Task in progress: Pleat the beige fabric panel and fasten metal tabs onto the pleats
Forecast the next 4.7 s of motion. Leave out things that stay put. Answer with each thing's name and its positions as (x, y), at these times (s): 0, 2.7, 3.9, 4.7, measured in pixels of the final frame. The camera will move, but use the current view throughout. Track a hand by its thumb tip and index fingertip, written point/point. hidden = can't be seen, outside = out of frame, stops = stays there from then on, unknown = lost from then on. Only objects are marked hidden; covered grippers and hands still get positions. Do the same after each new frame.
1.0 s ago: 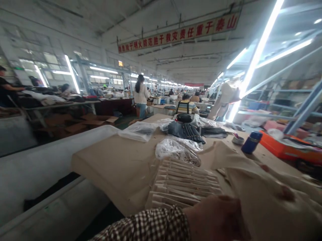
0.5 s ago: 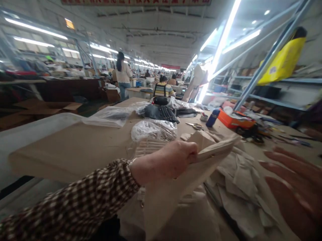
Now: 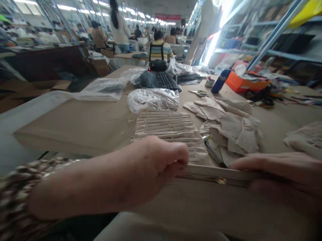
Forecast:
clear plastic bag of pull tabs: (153, 100) hidden (151, 93) (156, 83)

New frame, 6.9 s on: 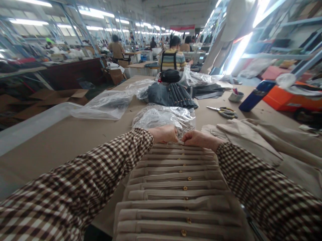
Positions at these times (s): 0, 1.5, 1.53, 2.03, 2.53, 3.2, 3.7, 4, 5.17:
right hand: (185, 145)/(182, 145) (182, 139)/(180, 140) (180, 140)/(179, 141) (180, 137)/(182, 139) (185, 144)/(185, 146) (186, 149)/(184, 152) (184, 144)/(183, 146) (176, 139)/(178, 141) (186, 153)/(186, 155)

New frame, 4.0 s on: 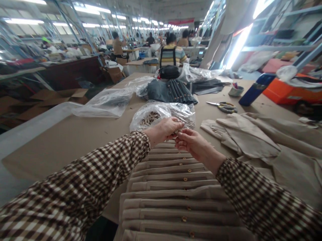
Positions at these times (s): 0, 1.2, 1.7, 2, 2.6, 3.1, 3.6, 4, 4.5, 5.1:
handful of beige pull tabs: (174, 133) hidden hidden (172, 142) (169, 150) hidden hidden hidden (161, 146) (165, 150)
left hand: (184, 125)/(183, 128) (176, 146)/(176, 147) (177, 141)/(173, 144) (182, 130)/(181, 136) (186, 143)/(179, 147) (176, 150)/(172, 151) unknown
right hand: (176, 134)/(178, 135) (186, 147)/(186, 150) (184, 144)/(184, 147) (174, 137)/(177, 139) (183, 145)/(183, 148) (184, 150)/(182, 154) (185, 151)/(182, 152) (183, 150)/(181, 154) (173, 148)/(171, 150) (183, 144)/(180, 144)

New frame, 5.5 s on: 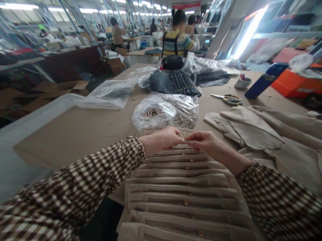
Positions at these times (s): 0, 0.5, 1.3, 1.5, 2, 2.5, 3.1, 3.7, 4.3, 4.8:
left hand: (186, 143)/(182, 143) (181, 147)/(180, 148) (180, 146)/(178, 148) (180, 140)/(178, 144) (192, 130)/(190, 138) (182, 142)/(177, 145) (181, 151)/(176, 155) (179, 153)/(174, 155) (175, 150)/(173, 155) (182, 152)/(190, 144)
right hand: (188, 143)/(184, 143) (193, 147)/(190, 149) (192, 147)/(190, 150) (191, 144)/(188, 147) (179, 138)/(176, 134) (183, 141)/(187, 143) (188, 150)/(185, 155) (188, 153)/(186, 157) (188, 152)/(185, 153) (176, 149)/(173, 146)

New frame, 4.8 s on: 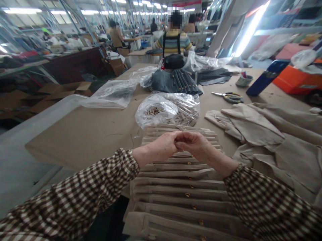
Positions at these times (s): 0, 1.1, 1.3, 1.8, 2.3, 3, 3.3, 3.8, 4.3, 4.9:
left hand: (183, 148)/(191, 140) (197, 153)/(191, 155) (194, 153)/(189, 156) (187, 154)/(184, 157) (184, 152)/(180, 155) (191, 132)/(189, 133) (192, 137)/(188, 141) (186, 158)/(182, 162) (184, 159)/(179, 162) (192, 157)/(198, 150)
right hand: (178, 145)/(175, 142) (197, 151)/(198, 153) (197, 151)/(197, 154) (200, 155)/(196, 157) (198, 152)/(198, 155) (191, 140)/(193, 141) (199, 141)/(205, 142) (195, 159)/(191, 161) (193, 160)/(192, 164) (184, 149)/(184, 149)

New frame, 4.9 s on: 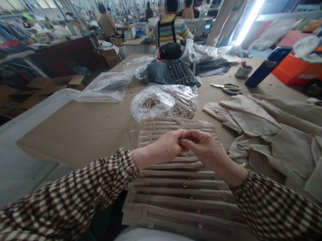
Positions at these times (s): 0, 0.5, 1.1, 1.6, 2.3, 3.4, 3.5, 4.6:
left hand: (190, 149)/(195, 142) (203, 144)/(190, 151) (196, 151)/(193, 153) (190, 158)/(182, 164) (186, 160)/(178, 167) (180, 157)/(175, 161) (181, 158)/(175, 161) (177, 157)/(172, 161)
right hand: (182, 141)/(181, 142) (194, 144)/(193, 147) (190, 150)/(184, 138) (191, 159)/(187, 160) (194, 160)/(193, 164) (190, 156)/(191, 163) (190, 156)/(191, 162) (188, 158)/(187, 163)

